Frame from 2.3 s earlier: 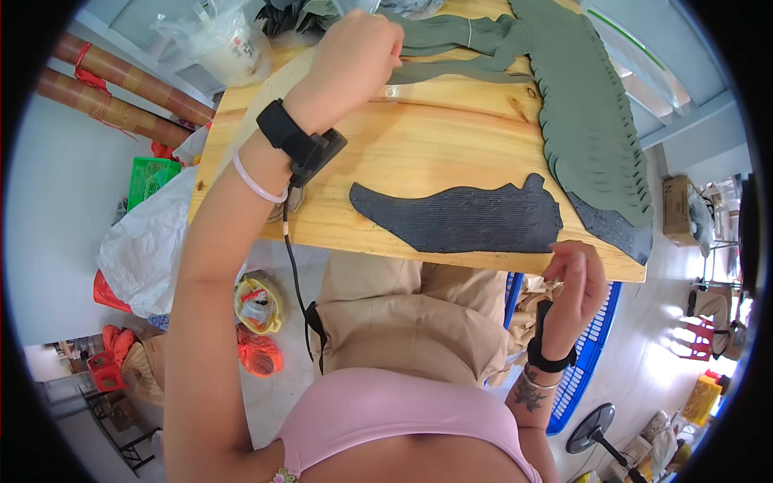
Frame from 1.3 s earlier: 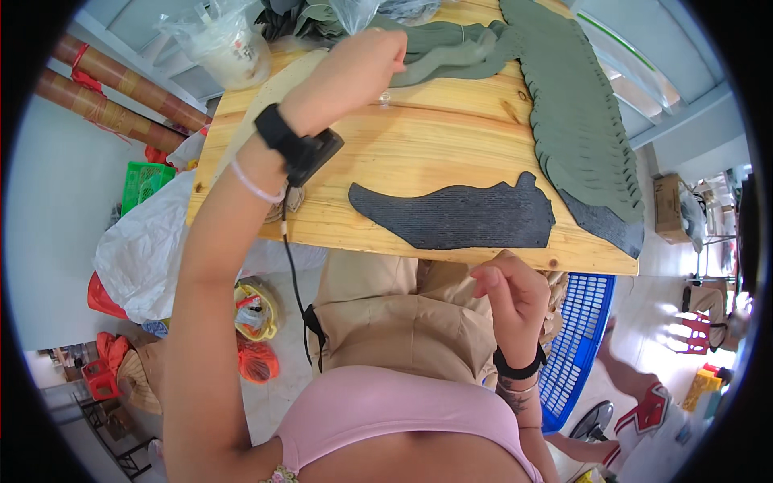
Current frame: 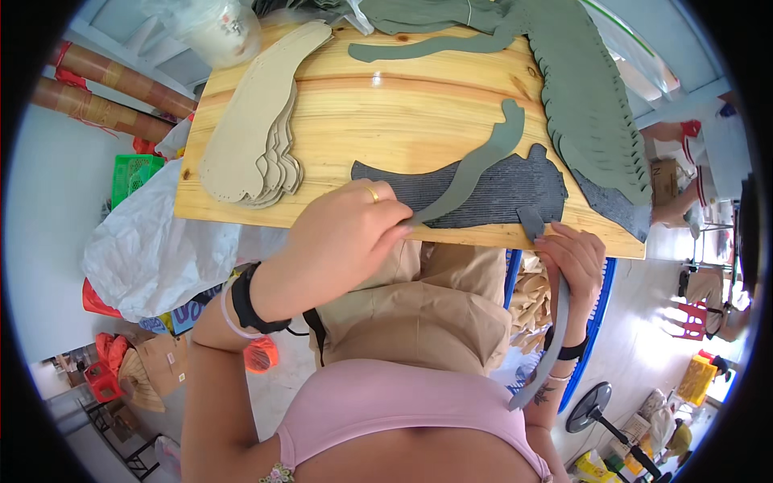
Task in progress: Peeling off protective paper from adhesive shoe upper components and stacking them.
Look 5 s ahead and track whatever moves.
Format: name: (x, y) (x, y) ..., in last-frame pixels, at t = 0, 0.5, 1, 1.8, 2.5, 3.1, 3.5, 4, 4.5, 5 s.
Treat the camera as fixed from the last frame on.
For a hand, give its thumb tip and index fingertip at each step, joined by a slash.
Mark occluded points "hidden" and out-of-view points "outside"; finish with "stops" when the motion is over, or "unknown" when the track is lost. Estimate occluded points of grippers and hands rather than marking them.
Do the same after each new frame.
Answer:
wavy green strip: (559, 316) (584, 302) (592, 293) (632, 266) (617, 235) (522, 196) (520, 191) (514, 186) stops
wavy green strip: (473, 167) (440, 11) (444, 37) (444, 37) hidden hidden hidden hidden hidden hidden
left hand: (400, 234)/(398, 219) (344, 20)/(351, 3) (431, 217)/(468, 186) (448, 212)/(466, 208) (379, 184)/(376, 179) (350, 210)/(357, 201) (358, 212)/(364, 200) (358, 210)/(363, 199) (358, 208)/(362, 200) (352, 219)/(364, 202)
right hand: (545, 249)/(549, 243) (543, 248)/(545, 242) (550, 242)/(549, 235) (623, 239)/(610, 227) (590, 216)/(591, 201) (467, 188)/(478, 175) (464, 184)/(473, 174) (457, 184)/(467, 175) stops

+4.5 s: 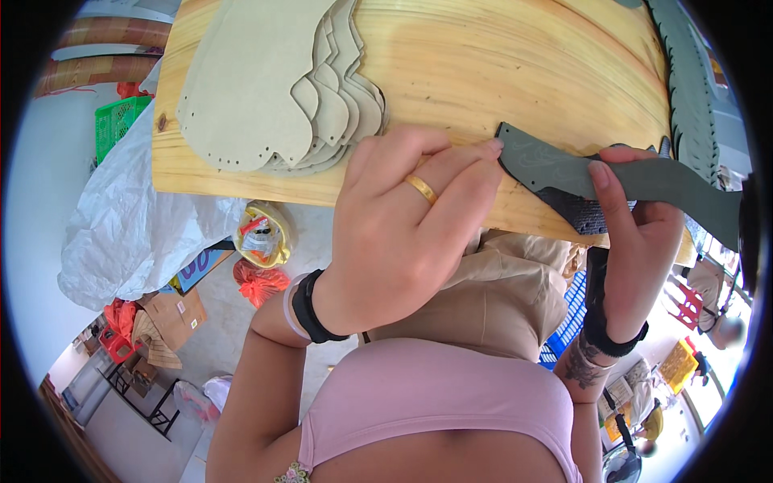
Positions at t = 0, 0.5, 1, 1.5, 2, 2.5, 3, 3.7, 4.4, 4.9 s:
wavy green strip: (640, 180) (639, 179) (658, 188) (643, 178) (641, 176) (641, 176) (645, 182) (640, 181) (630, 179) (631, 176)
left hand: (465, 176)/(486, 171) (452, 190)/(487, 174) (452, 211)/(474, 187) (451, 207)/(472, 184) (477, 253)/(507, 261) (515, 254)/(534, 254) (518, 257)/(539, 255) (516, 259)/(537, 256) (512, 261)/(529, 260) (515, 263)/(520, 260)
right hand: (594, 166)/(603, 158) (594, 166)/(601, 157) (620, 164)/(627, 156) (597, 164)/(602, 155) (592, 164)/(599, 158) (596, 163)/(602, 156) (603, 164)/(609, 156) (594, 167)/(603, 159) (589, 172)/(596, 157) (589, 166)/(596, 153)

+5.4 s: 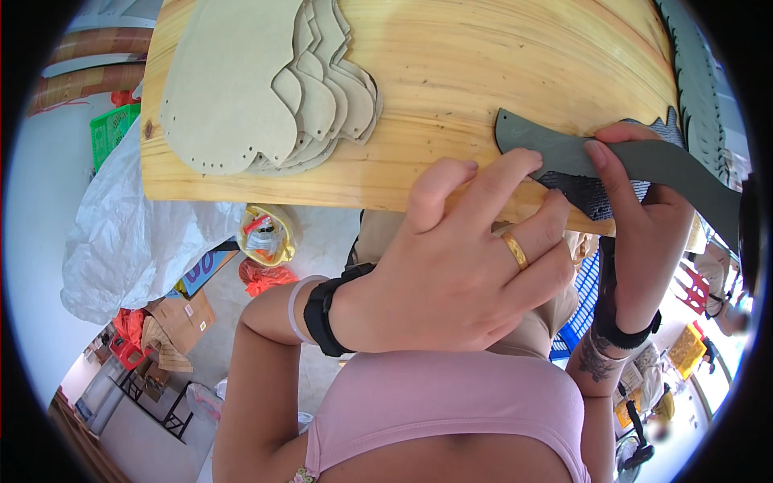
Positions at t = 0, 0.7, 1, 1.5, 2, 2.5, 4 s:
wavy green strip: (643, 159) (623, 149) (622, 144) (618, 141) (622, 152) (614, 165) (611, 165)
left hand: (523, 268)/(534, 251) (497, 268)/(525, 261) (497, 269)/(524, 259) (490, 272)/(518, 265) (529, 276)/(550, 212) (589, 272)/(605, 220) (565, 258)/(588, 229)
right hand: (597, 150)/(603, 138) (673, 161)/(676, 144) (660, 158)/(671, 142) (652, 154)/(664, 142) (646, 167)/(660, 159) (674, 199)/(677, 187) (679, 186)/(681, 172)

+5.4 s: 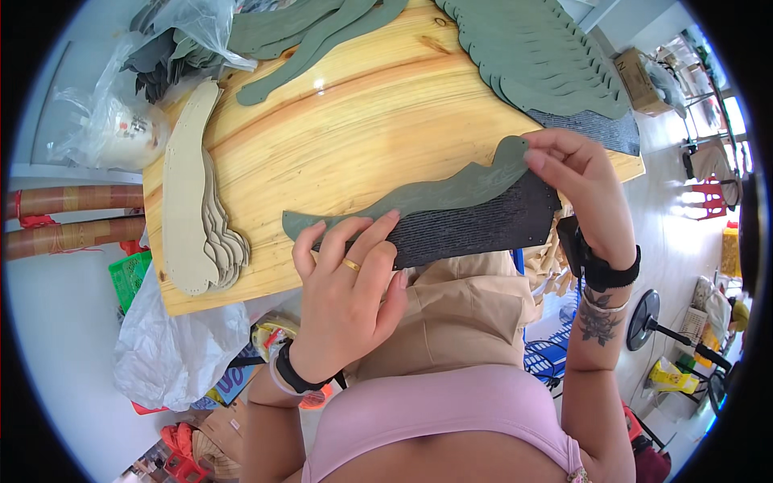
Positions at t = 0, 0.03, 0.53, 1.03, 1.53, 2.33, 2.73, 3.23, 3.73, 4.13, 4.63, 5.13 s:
black ribbed shoe upper piece: (442, 227) (442, 227) (466, 203) (583, 155) (572, 140) (581, 140) (584, 135) stops
wavy green strip: (420, 197) (420, 197) (463, 169) (589, 124) (569, 110) (578, 113) (575, 106) stops
left hand: (390, 273)/(386, 259) (390, 274)/(386, 259) (337, 211)/(320, 162) (504, 119)/(499, 91) (504, 110)/(495, 87) (555, 149)/(525, 130) (558, 148)/(525, 129) (241, 136)/(234, 143) (280, 67)/(272, 73) (325, 53)/(314, 56) (347, 206)/(346, 190) (340, 243)/(331, 254)
right hand: (534, 149)/(521, 144) (531, 154)/(519, 144) (574, 173)/(570, 151) (649, 140)/(643, 129) (620, 114)/(614, 108) (605, 131)/(603, 122) (592, 120)/(595, 105) (505, 170)/(503, 164) (470, 193)/(469, 186) (468, 195)/(466, 190) (567, 12)/(551, 12) outside

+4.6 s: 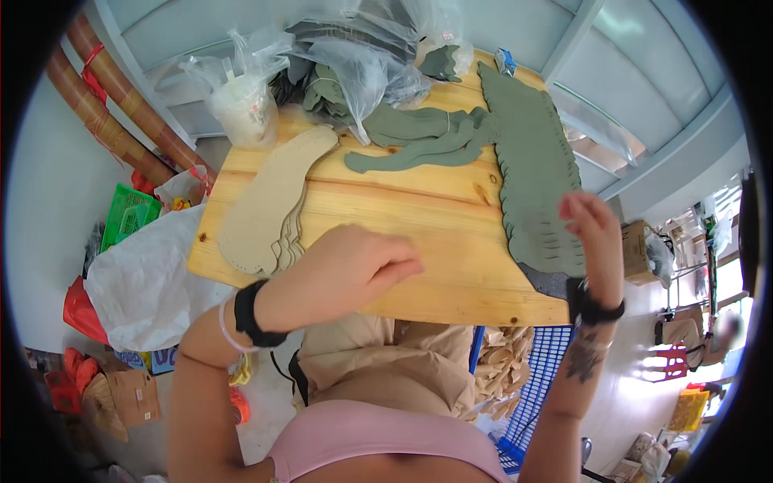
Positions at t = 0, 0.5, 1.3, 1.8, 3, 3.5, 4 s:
blue and white tissue pack: (505, 62) (505, 61) (504, 38) (219, 176) stops
beige backing paper sheet: (268, 197) (268, 197) (268, 197) (268, 197) (268, 197) (271, 196) (423, 237)
left hand: (409, 269)/(409, 260) (366, 293)/(357, 296) (380, 294)/(366, 297) (385, 291)/(374, 289) (363, 210)/(356, 182) (256, 273)/(258, 228) (433, 323)/(426, 312)
right hand: (572, 202)/(564, 199) (516, 71)/(531, 74) (517, 40)/(521, 37) (241, 171)/(216, 160) (461, 357)/(455, 341) (428, 362)/(415, 347) (433, 340)/(425, 320)

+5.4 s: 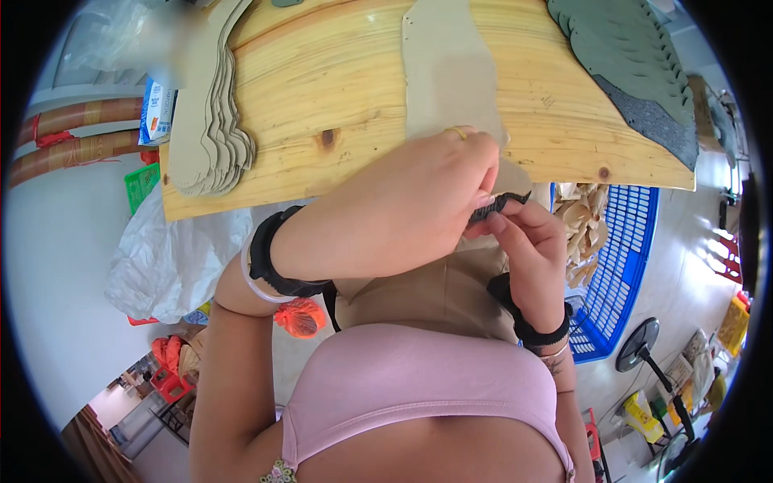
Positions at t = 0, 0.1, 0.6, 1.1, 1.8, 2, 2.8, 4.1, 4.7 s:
black ribbed shoe upper piece: (493, 208) (496, 198) (506, 202) (555, 231) (729, 291) hidden (728, 238) (449, 131) (443, 139)
beige backing paper sheet: (449, 78) (447, 77) (474, 72) (485, 158) (164, 59) (647, 274) (630, 300) hidden hidden
left hand: (477, 195)/(469, 184) (477, 190)/(468, 175) (494, 180)/(471, 179) (444, 99)/(423, 120) (141, 79)/(140, 36) (620, 241)/(621, 221) (676, 281)/(681, 288) (195, 120)/(190, 95) outside
right hand: (492, 220)/(476, 207) (493, 216)/(478, 210) (515, 223)/(509, 226) (593, 267)/(592, 264) (679, 356)/(678, 347) (687, 383)/(695, 361) (680, 336)/(685, 324) (581, 102)/(583, 99) (583, 154)/(579, 134)

